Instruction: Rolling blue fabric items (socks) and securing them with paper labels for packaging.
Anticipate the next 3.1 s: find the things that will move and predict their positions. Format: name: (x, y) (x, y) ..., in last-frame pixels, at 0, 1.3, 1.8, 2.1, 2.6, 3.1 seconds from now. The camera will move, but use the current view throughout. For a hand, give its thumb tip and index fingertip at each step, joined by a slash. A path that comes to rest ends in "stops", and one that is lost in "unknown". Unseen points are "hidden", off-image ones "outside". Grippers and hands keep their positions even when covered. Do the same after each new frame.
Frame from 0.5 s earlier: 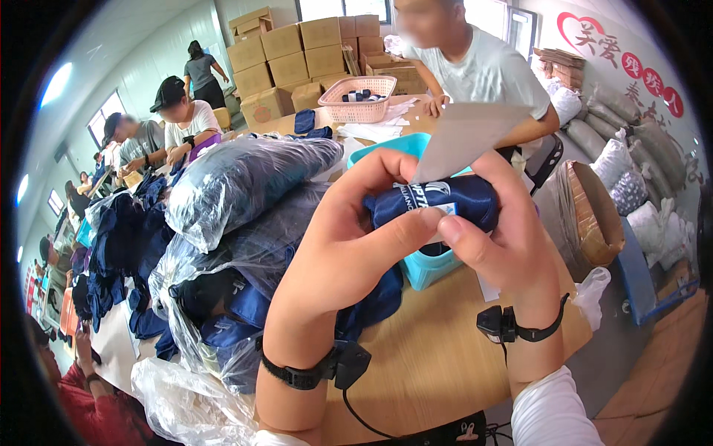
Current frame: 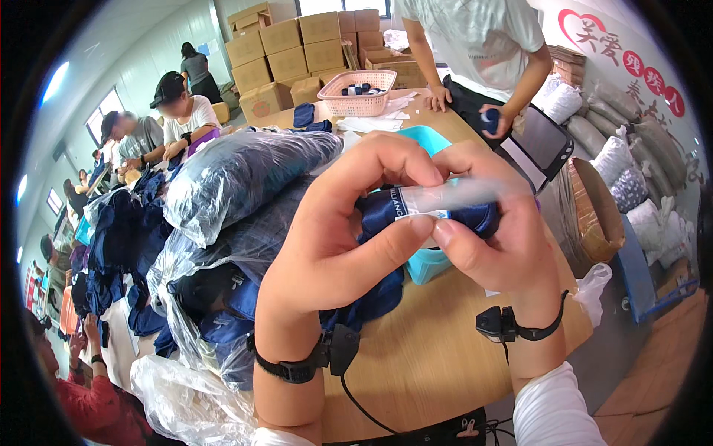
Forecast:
rolled navy blue fabric: (429, 216) (433, 213) (446, 202) (439, 195) (451, 191) (436, 223)
white paper label with blue trim: (451, 197) (423, 265) (429, 246) (417, 226) (441, 228) (406, 239)
left hand: (418, 220)/(420, 161) (436, 233)/(418, 209) (442, 231)/(435, 196) (429, 208)/(426, 179) (437, 210)/(450, 185) (418, 275)/(416, 209)
right hand: (435, 227)/(433, 176) (428, 221)/(421, 182) (449, 211)/(427, 168) (425, 239)/(438, 154) (442, 234)/(449, 152) (420, 286)/(430, 183)

